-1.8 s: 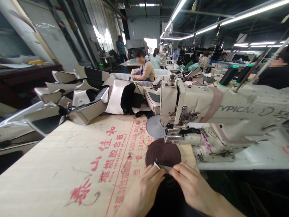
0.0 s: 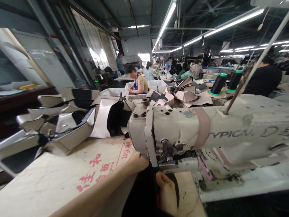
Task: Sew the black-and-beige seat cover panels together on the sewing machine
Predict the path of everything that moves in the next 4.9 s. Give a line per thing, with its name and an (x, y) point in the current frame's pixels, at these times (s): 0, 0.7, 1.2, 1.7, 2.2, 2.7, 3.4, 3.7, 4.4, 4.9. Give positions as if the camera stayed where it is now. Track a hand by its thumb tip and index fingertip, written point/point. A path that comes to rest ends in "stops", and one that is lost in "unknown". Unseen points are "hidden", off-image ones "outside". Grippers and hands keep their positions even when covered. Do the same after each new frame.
black-and-beige panel assembly: (138, 194) outside (126, 209) (125, 205) (123, 203) (122, 204) (122, 203) (122, 203) (127, 210) (129, 212)

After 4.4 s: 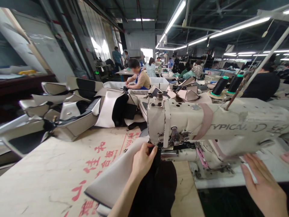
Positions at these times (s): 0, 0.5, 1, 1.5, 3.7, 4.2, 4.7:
black-and-beige panel assembly: (133, 184) (135, 185) (136, 184) (137, 181) (130, 178) (114, 185) (96, 192)
left hand: (155, 148)/(152, 149) (156, 149)/(152, 151) (155, 148)/(152, 150) (154, 145)/(151, 147) (149, 156)/(150, 137) unknown
right hand: (242, 171)/(245, 157) (243, 172)/(246, 159) (176, 171)/(173, 172) (161, 154)/(161, 165) unknown

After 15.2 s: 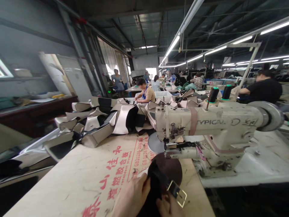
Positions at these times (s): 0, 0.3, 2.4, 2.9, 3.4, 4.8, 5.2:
black-and-beige panel assembly: (153, 194) (146, 201) (155, 196) (151, 200) (151, 202) (151, 199) (152, 199)
left hand: (149, 180)/(148, 187) (135, 188)/(144, 173) (163, 180)/(170, 184) (161, 181)/(163, 186) (137, 203)/(151, 185) (164, 172)/(161, 183) (165, 174)/(162, 183)

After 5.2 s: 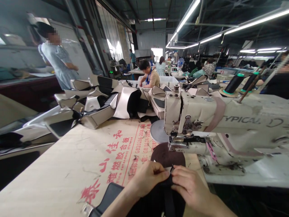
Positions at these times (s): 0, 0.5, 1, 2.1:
black-and-beige panel assembly: (153, 203) (151, 203) (155, 210) (156, 197)
left hand: (169, 173)/(165, 181) (170, 170)/(163, 179) (158, 182)/(166, 176) (164, 167)/(169, 169)
right hand: (172, 185)/(174, 190) (177, 183)/(168, 175) (175, 180)/(170, 180) (173, 169)/(169, 170)

